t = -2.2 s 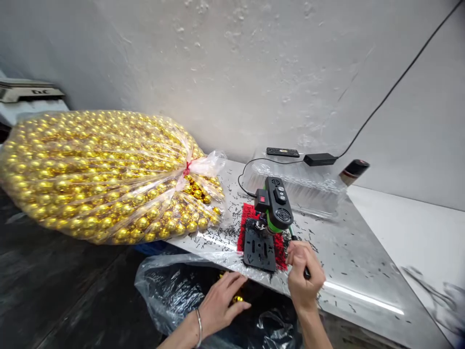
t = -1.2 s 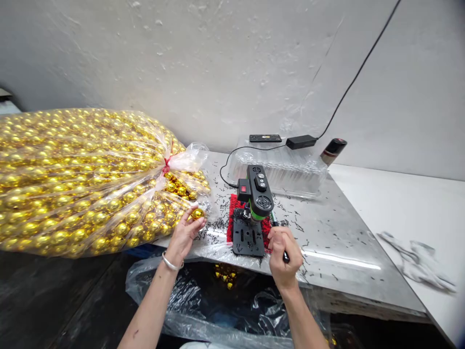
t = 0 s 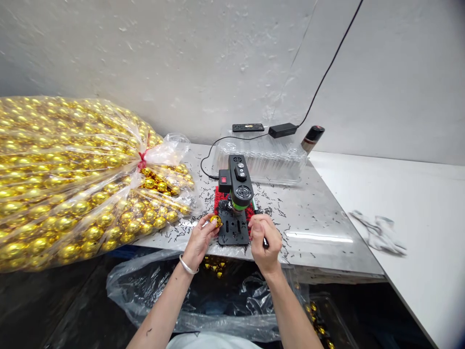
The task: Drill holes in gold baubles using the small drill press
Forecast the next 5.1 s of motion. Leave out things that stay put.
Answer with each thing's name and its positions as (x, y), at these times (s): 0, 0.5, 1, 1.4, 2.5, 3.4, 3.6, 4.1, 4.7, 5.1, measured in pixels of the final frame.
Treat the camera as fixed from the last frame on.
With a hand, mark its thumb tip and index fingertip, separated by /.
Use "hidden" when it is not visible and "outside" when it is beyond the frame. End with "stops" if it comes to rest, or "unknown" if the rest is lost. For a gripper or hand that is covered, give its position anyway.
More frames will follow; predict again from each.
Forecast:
drill press lever with black grip: (263, 237) (268, 231) (257, 240) (252, 237) (264, 234) (263, 235) (266, 233) (262, 239) (258, 241) (258, 240)
gold bauble: (216, 222) (232, 222) (235, 222) (235, 223) hidden hidden hidden hidden hidden hidden
gold bauble: hidden hidden hidden hidden hidden (222, 219) (232, 221) (234, 221) stops
left hand: (218, 220)/(214, 215) (235, 225)/(233, 216) (238, 226)/(236, 217) (238, 226)/(235, 216) (182, 194)/(184, 189) (226, 219)/(224, 213) (234, 223)/(231, 214) (237, 224)/(235, 216) stops
right hand: (258, 224)/(252, 239) (261, 217)/(254, 232) (254, 236)/(247, 242) (250, 237)/(244, 243) (258, 222)/(252, 237) (258, 222)/(253, 236) (259, 220)/(253, 233) (257, 229)/(250, 239) (255, 239)/(247, 244) (255, 238)/(246, 242)

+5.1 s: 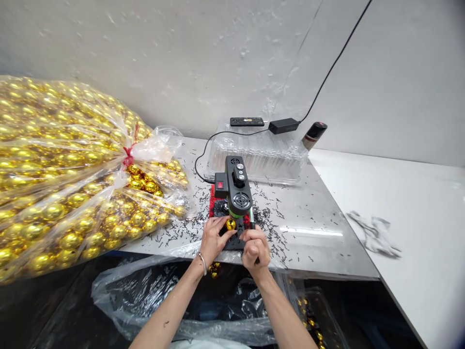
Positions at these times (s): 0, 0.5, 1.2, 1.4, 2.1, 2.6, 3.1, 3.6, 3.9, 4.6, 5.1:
drill press lever with black grip: (256, 248) (270, 238) (263, 249) (263, 247) (262, 248) (262, 248) (260, 251) (255, 248) (253, 247) (264, 248) (263, 247)
gold bauble: hidden hidden hidden (180, 211) (193, 222) (226, 225) (231, 224) (231, 224) (231, 223) hidden hidden
gold bauble: hidden hidden hidden hidden hidden (184, 202) (184, 202) (184, 202) (184, 202) (184, 202) (173, 202)
left hand: (233, 228)/(231, 218) (232, 229)/(229, 219) (181, 202)/(180, 206) (181, 216)/(181, 215) (190, 219)/(194, 209) (229, 228)/(229, 218) (233, 228)/(231, 218) (234, 229)/(232, 219) (234, 229)/(232, 218) (190, 222)/(196, 217) (184, 201)/(181, 196)
right hand: (253, 247)/(243, 250) (261, 224)/(254, 240) (256, 232)/(250, 249) (257, 232)/(251, 249) (256, 234)/(250, 250) (255, 235)/(248, 251) (254, 240)/(246, 250) (252, 248)/(244, 251) (250, 246)/(243, 252) (257, 231)/(250, 248) (256, 234)/(250, 249)

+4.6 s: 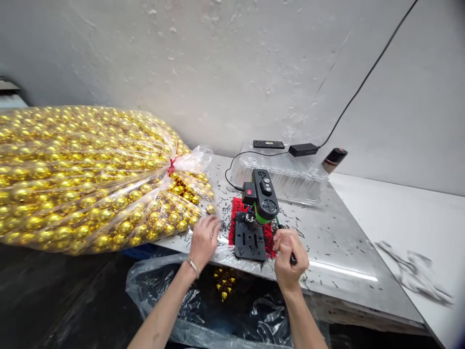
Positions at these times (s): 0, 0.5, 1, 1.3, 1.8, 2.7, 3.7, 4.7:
drill press lever with black grip: (289, 253) (288, 252) (287, 254) (287, 254) (280, 257) (296, 248) (288, 252) (288, 254)
gold bauble: (211, 209) (203, 207) (240, 230) (247, 234) (251, 236) (248, 243) hidden hidden
left hand: (217, 226)/(221, 223) (213, 207)/(209, 203) (245, 230)/(242, 224) (250, 239)/(250, 228) (255, 239)/(252, 230) (252, 248)/(250, 236) unknown
right hand: (282, 237)/(276, 252) (281, 240)/(275, 253) (282, 241)/(275, 254) (281, 242)/(273, 254) (277, 250)/(268, 257) (288, 231)/(282, 247) (282, 240)/(275, 254) (281, 241)/(275, 255)

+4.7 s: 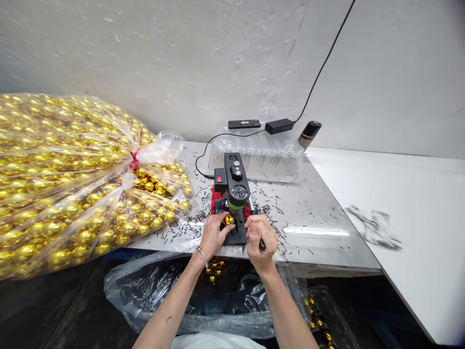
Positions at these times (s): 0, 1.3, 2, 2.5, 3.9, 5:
drill press lever with black grip: (260, 238) (254, 239) (262, 237) (261, 237) (259, 237) (267, 230)
left hand: (231, 224)/(230, 214) (236, 224)/(233, 215) (188, 222)/(195, 215) unknown
right hand: (254, 225)/(248, 240) (251, 235)/(244, 243) (255, 222)/(250, 238) (254, 224)/(250, 239) (253, 227)/(246, 240) (257, 217)/(250, 229)

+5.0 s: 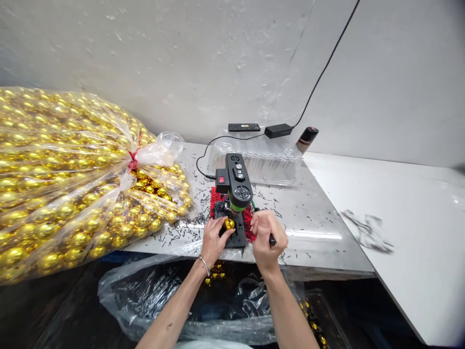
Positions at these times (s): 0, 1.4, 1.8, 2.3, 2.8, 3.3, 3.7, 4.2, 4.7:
drill press lever with black grip: (268, 234) (262, 239) (263, 235) (263, 238) (260, 241) (254, 243) (260, 242) stops
gold bauble: hidden (172, 208) (208, 223) (226, 222) (231, 224) (231, 224) (231, 223) hidden hidden
left hand: (231, 228)/(228, 219) (174, 205)/(177, 202) (211, 223)/(209, 218) (229, 228)/(227, 217) (234, 227)/(231, 218) (234, 228)/(231, 218) (234, 227)/(231, 217) (203, 243)/(204, 231) (191, 206)/(186, 208)
right hand: (259, 221)/(251, 233) (256, 226)/(249, 241) (257, 222)/(250, 238) (254, 226)/(250, 241) (253, 232)/(247, 243) (253, 242)/(244, 246) (255, 231)/(248, 243) (256, 225)/(250, 241) (256, 227)/(249, 242)

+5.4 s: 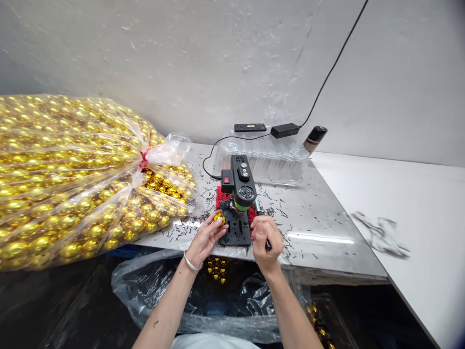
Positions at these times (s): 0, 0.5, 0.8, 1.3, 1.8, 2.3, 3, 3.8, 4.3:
drill press lever with black grip: (265, 238) (269, 235) (274, 223) (274, 225) (263, 239) (258, 238) (268, 233) stops
gold bauble: (219, 218) (221, 219) (224, 219) (234, 223) (236, 221) (236, 220) (224, 276) hidden hidden
left hand: (221, 219)/(220, 210) (225, 219)/(223, 213) (224, 217)/(223, 210) (236, 226)/(235, 217) (238, 225)/(236, 216) (238, 224)/(236, 216) (226, 258)/(224, 241) (197, 205)/(196, 194) (197, 202)/(196, 198)
right hand: (259, 225)/(253, 239) (261, 221)/(256, 235) (262, 207)/(261, 225) (262, 210)/(261, 227) (257, 231)/(251, 240) (255, 238)/(248, 243) (263, 218)/(256, 234) (261, 222)/(255, 236) (260, 223)/(254, 237)

